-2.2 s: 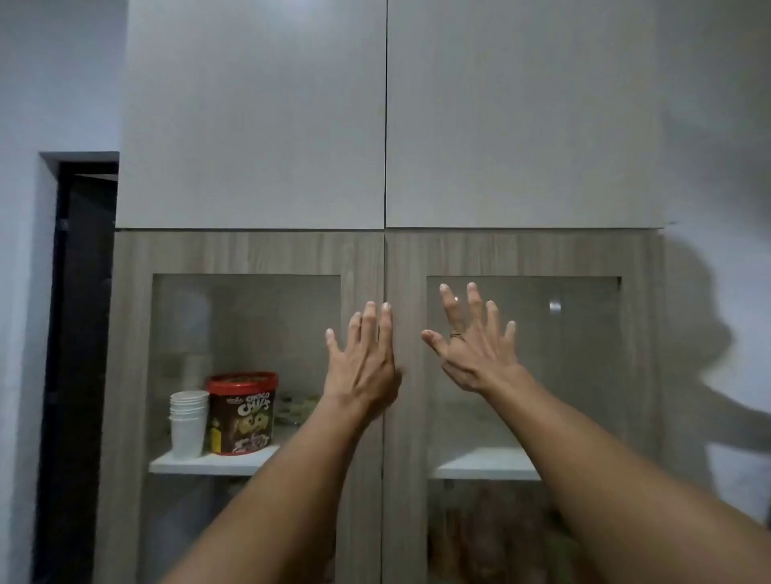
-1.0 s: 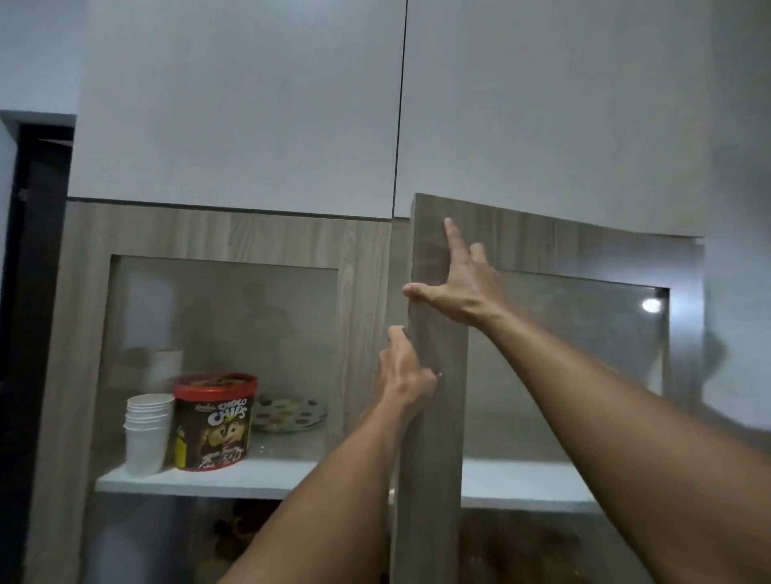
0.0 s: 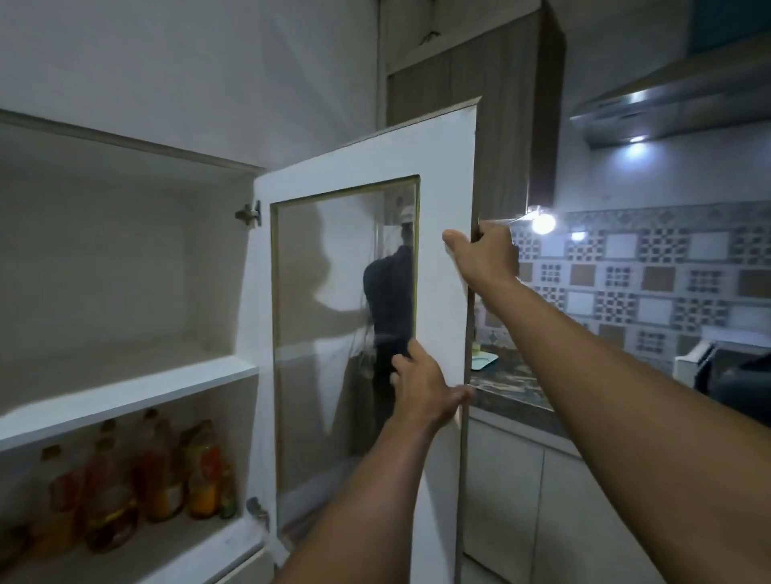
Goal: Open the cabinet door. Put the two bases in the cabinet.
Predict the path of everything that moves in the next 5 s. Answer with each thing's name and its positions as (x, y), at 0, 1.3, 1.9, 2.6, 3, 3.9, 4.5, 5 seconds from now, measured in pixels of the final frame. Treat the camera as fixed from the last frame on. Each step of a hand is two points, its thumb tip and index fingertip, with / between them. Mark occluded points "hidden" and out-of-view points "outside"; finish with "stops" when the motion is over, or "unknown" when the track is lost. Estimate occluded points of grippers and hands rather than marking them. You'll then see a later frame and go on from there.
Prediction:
glass-panel cabinet door: (352, 367) (295, 333) stops
round black kettle base: hidden hidden hidden hidden hidden hidden outside (34, 379)
round black kettle base: hidden hidden outside outside outside outside outside (161, 351)
left hand: (473, 386)/(416, 343) (245, 375)/(214, 366) unknown
right hand: (444, 231)/(456, 245) (284, 358)/(294, 331) outside unknown

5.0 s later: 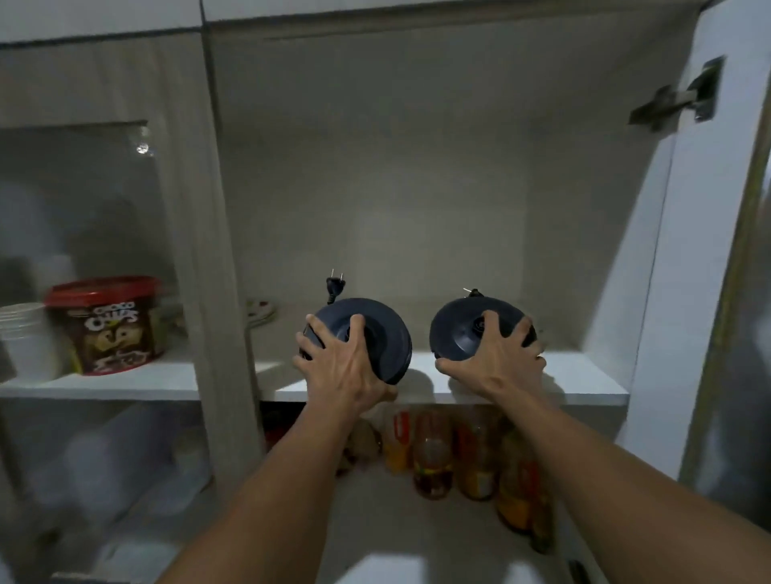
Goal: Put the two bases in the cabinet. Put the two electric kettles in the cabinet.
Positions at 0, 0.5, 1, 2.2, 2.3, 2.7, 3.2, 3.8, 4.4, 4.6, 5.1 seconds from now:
round black kettle base: (357, 343) (404, 324) (409, 337) stops
steel electric kettle: hidden hidden hidden hidden hidden hidden hidden (67, 449) (390, 270) (395, 276) (403, 284)
steel electric kettle: hidden hidden hidden outside outside outside outside (329, 426) (501, 270) (488, 274) (480, 280)
left hand: (399, 389)/(358, 319) (436, 347)/(397, 316) (421, 338)/(386, 304) unknown
right hand: (436, 361)/(487, 312) (446, 337)/(482, 310) (444, 334)/(476, 308) unknown

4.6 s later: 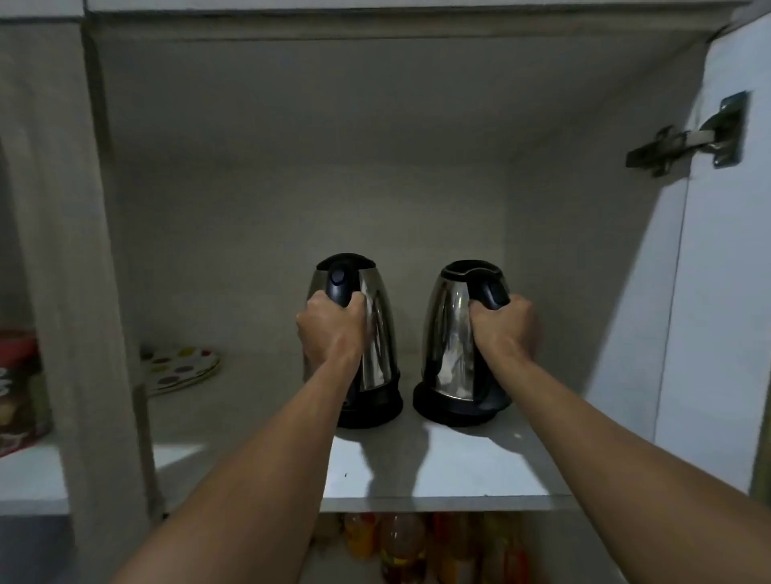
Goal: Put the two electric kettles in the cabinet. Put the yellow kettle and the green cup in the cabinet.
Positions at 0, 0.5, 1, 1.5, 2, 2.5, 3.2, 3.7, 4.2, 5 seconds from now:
glass-panel cabinet door: (729, 337) (729, 337) (729, 337) (729, 337) (729, 337) (729, 337) (729, 337) (729, 337) (729, 337) outside
round black kettle base: (369, 413) (369, 413) (369, 413) (369, 413) (366, 408) (380, 378) (372, 372) stops
round black kettle base: (458, 412) (458, 412) (458, 412) (455, 409) (453, 411) (441, 381) (442, 370) stops
steel electric kettle: (351, 337) (364, 343) (362, 346) (355, 346) (355, 342) (371, 326) stops
steel electric kettle: (465, 337) (452, 338) (454, 340) (449, 340) (443, 342) (435, 321) (439, 315) stops
left hand: (353, 289)/(347, 304) (368, 300)/(362, 317) (373, 317)/(366, 320) (349, 318)/(343, 323) (365, 382)/(354, 378) (382, 361)/(367, 349) (369, 373)/(345, 363) (402, 448)/(391, 404) unknown
right hand: (474, 300)/(480, 308) (465, 299)/(473, 306) (454, 312)/(464, 316) (459, 308)/(473, 313) (443, 383)/(465, 388) (437, 359)/(454, 355) (448, 378)/(479, 373) (547, 488)/(600, 460) unknown

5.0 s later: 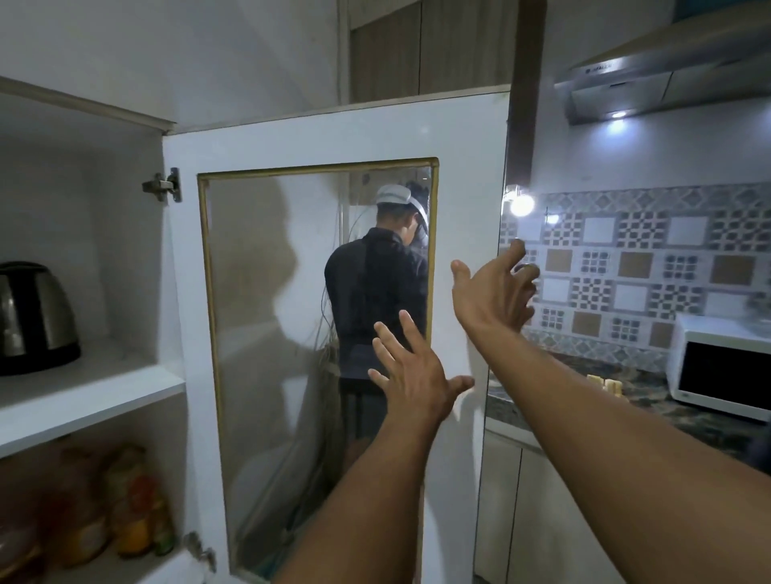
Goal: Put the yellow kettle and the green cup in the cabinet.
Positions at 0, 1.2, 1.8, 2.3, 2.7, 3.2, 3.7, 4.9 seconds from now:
glass-panel cabinet door: (328, 373) hidden hidden hidden hidden hidden (192, 311) hidden
yellow plastic pitcher: hidden hidden hidden hidden hidden hidden (10, 356) outside

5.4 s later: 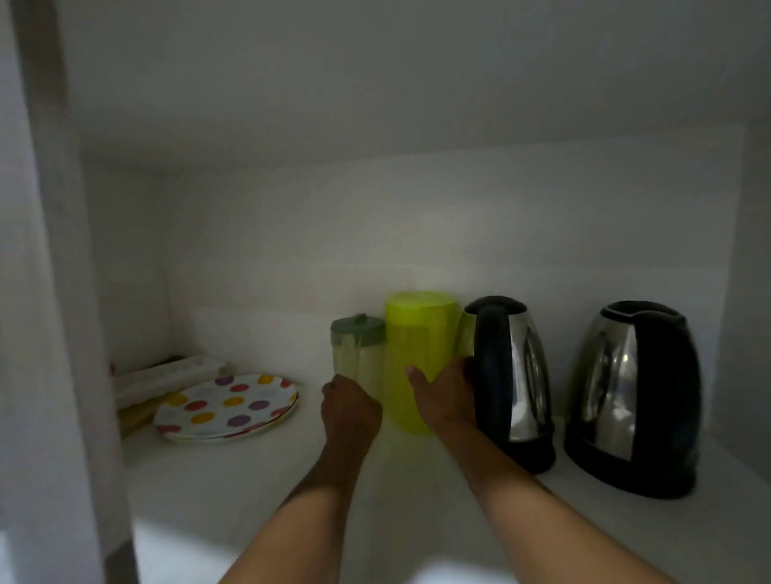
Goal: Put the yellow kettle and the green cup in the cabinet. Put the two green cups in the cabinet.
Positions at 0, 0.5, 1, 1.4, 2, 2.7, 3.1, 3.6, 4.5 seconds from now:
left hand: (363, 400)/(347, 391) (354, 484)/(322, 417) unknown
right hand: (410, 363)/(454, 360) (427, 478)/(456, 454) unknown

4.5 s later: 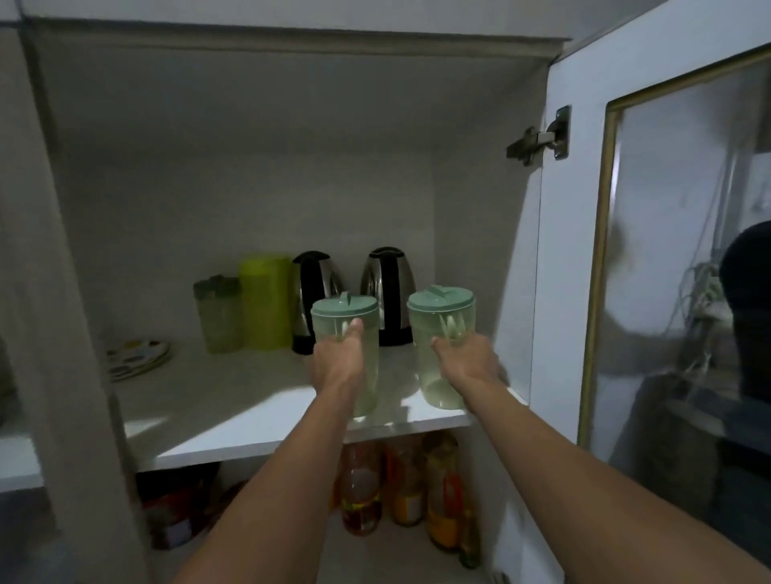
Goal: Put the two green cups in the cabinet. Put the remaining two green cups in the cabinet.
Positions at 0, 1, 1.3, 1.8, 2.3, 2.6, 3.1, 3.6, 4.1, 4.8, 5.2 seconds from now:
green lidded cup: (346, 353) (360, 312) (366, 311) stops
green lidded cup: (442, 346) (435, 312) (442, 312) stops
green lidded cup: hidden hidden hidden hidden hidden hidden hidden hidden hidden (215, 366) (191, 347)
green lidded cup: hidden hidden hidden hidden hidden hidden hidden hidden outside (324, 350) (266, 344)
left hand: (355, 319)/(350, 347) (376, 285)/(354, 304) (357, 289)/(325, 305) outside unknown
right hand: (439, 334)/(448, 342) (410, 325)/(450, 320) (416, 317)/(458, 308) (3, 489)/(91, 455) unknown

